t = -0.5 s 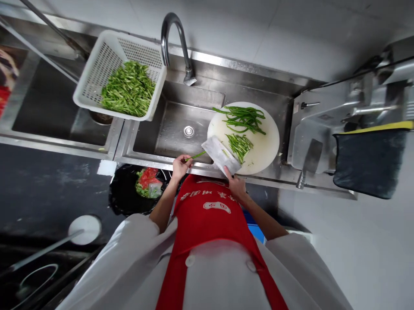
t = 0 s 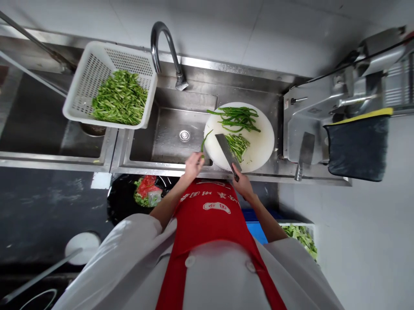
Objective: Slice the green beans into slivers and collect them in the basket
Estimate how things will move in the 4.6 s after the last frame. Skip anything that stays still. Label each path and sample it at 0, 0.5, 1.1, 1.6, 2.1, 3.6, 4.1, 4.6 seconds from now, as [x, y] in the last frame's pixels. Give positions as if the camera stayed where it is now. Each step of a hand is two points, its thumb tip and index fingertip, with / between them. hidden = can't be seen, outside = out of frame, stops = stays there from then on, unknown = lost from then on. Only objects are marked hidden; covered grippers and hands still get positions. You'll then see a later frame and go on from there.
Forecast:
steel cleaver with dark handle: [228, 152] [223, 155] [240, 150] [232, 154] [231, 154] [233, 150] [236, 150] [230, 147]
long green bean: [204, 140] [227, 130] [227, 130] [229, 134] [232, 132] [233, 133] [232, 135] [228, 135]
left hand: [203, 157]/[205, 155] [193, 158]/[194, 156] [214, 148]/[217, 146] [222, 152]/[224, 153] [223, 153]/[225, 153] [228, 152]/[229, 152] [224, 146]/[225, 146] [225, 147]/[227, 147]
right hand: [235, 178]/[233, 163] [234, 180]/[230, 165] [240, 174]/[241, 160] [244, 175]/[243, 173] [244, 172]/[244, 174] [244, 168]/[243, 171] [246, 167]/[245, 171] [242, 165]/[242, 168]

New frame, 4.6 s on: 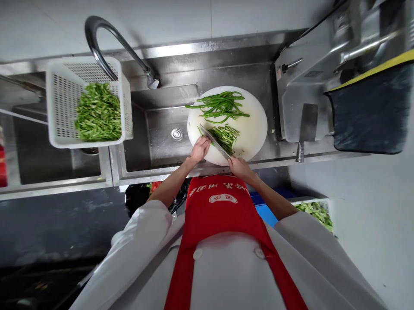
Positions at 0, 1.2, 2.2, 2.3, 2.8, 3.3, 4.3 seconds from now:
steel cleaver with dark handle: [215, 144] [217, 144] [219, 139] [218, 138] [212, 141] [210, 155] [213, 152]
left hand: [211, 144]/[214, 144] [208, 143]/[211, 142] [204, 142]/[207, 142] [198, 138]/[200, 138] [208, 143]/[210, 143] [221, 123]/[219, 124] [185, 161]/[189, 160]
right hand: [231, 161]/[232, 163] [231, 159]/[232, 162] [231, 154]/[233, 158] [232, 156]/[233, 159] [225, 158]/[226, 161] [226, 166]/[227, 169] [228, 180]/[225, 162]

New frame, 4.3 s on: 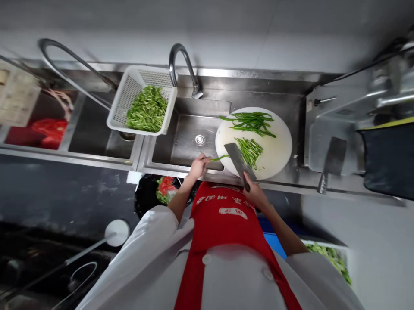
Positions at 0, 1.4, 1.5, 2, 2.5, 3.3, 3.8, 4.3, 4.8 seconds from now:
steel cleaver with dark handle: [237, 161] [237, 158] [238, 159] [249, 160] [246, 159] [242, 157] [244, 158] [249, 160] [249, 160]
long green bean: [219, 158] [223, 144] [223, 144] [231, 152] [226, 147] [226, 146] [231, 147] [231, 147] [228, 151]
left hand: [211, 162]/[213, 162] [203, 168]/[207, 167] [205, 167]/[208, 166] [227, 154]/[230, 152] [235, 157]/[237, 157] [230, 153]/[232, 154] [234, 156]/[237, 156] [232, 153]/[236, 151] [236, 157]/[238, 156]
right hand: [246, 191]/[247, 173] [240, 186]/[244, 172] [240, 186]/[244, 172] [250, 184]/[251, 168] [254, 181]/[254, 180] [254, 174]/[254, 178] [253, 179]/[253, 182] [259, 177]/[259, 182] [260, 180]/[259, 183]

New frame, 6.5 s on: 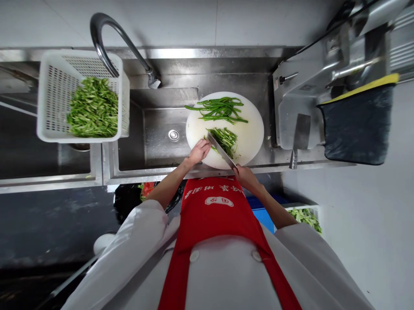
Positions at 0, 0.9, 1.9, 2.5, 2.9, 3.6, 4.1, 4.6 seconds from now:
steel cleaver with dark handle: [221, 151] [216, 145] [219, 142] [210, 155] [212, 158] [225, 147] [226, 150] [225, 151]
left hand: [210, 148]/[213, 147] [208, 147]/[211, 146] [203, 137]/[204, 137] [213, 116]/[212, 118] [234, 121]/[235, 121] [203, 114]/[200, 114] [219, 120]/[217, 120] [201, 117]/[198, 115]
right hand: [235, 169]/[236, 171] [228, 163]/[229, 166] [230, 158]/[232, 162] [228, 171]/[229, 174] [228, 171]/[229, 174] [236, 163]/[237, 169] [234, 164]/[234, 170] [237, 169]/[236, 173]

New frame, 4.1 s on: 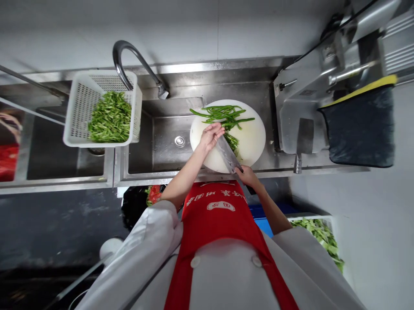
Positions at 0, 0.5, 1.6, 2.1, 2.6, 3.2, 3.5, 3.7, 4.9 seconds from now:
steel cleaver with dark handle: [228, 154] [227, 155] hidden [210, 158] [212, 157] [216, 160] [220, 158] [220, 156] [213, 151]
long green bean: hidden [209, 133] [205, 152] [195, 147] [195, 147] [204, 149] [205, 148] [204, 146] [203, 146]
left hand: [220, 125]/[219, 125] [204, 123]/[201, 121] [199, 153]/[200, 151] [165, 182]/[168, 180] [181, 179]/[184, 178] [203, 157]/[205, 155] [208, 156]/[211, 155] stops

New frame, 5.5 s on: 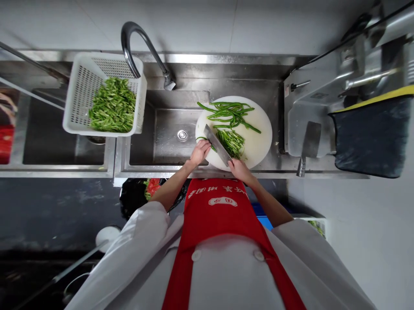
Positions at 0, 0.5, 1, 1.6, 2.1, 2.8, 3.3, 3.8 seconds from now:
steel cleaver with dark handle: [217, 145] [219, 144] [221, 143] [218, 143] [222, 144] [213, 150] [218, 151] [216, 159]
long green bean: [206, 140] [207, 140] [212, 145] [213, 149] [214, 153] hidden hidden hidden
left hand: [211, 149]/[214, 147] [214, 149]/[218, 149] [211, 145]/[212, 145] [213, 148]/[217, 147] [210, 155]/[213, 154] [214, 158]/[217, 157] [208, 124]/[209, 124] [239, 122]/[240, 125]
right hand: [230, 162]/[230, 165] [231, 162]/[231, 165] [233, 159]/[233, 163] [229, 160]/[230, 163] [233, 163]/[234, 166] [226, 165]/[227, 169] [233, 167]/[233, 171] [230, 172]/[230, 175]

